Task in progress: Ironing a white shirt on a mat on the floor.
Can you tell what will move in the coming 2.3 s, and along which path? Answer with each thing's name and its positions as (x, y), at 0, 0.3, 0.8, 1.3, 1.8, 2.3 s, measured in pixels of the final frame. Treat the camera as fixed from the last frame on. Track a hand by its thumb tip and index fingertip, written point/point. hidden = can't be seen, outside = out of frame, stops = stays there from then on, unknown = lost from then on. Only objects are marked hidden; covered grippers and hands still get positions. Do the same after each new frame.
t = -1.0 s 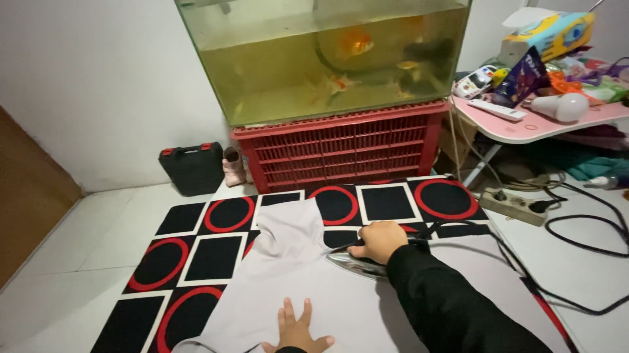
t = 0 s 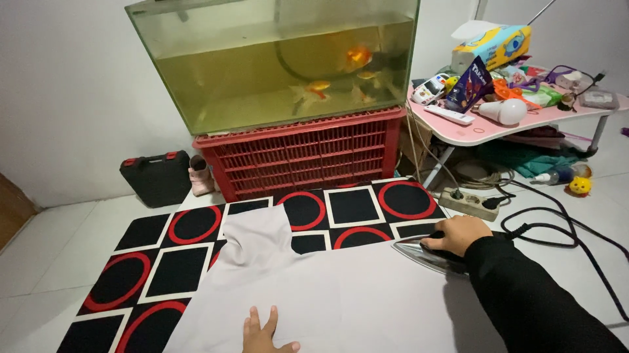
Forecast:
black and chrome clothes iron: (441, 253) (435, 261) (418, 289) (422, 314) (377, 307) (344, 324)
left hand: (298, 344)/(273, 312) (301, 344)/(275, 307) (297, 343)/(274, 308) (296, 347)/(276, 311) outside/(277, 307) (264, 345)/(266, 308)
right hand: (422, 246)/(441, 237) (418, 258)/(433, 244) (396, 286)/(418, 273) (399, 313)/(419, 295) (358, 301)/(385, 289) (320, 328)/(343, 308)

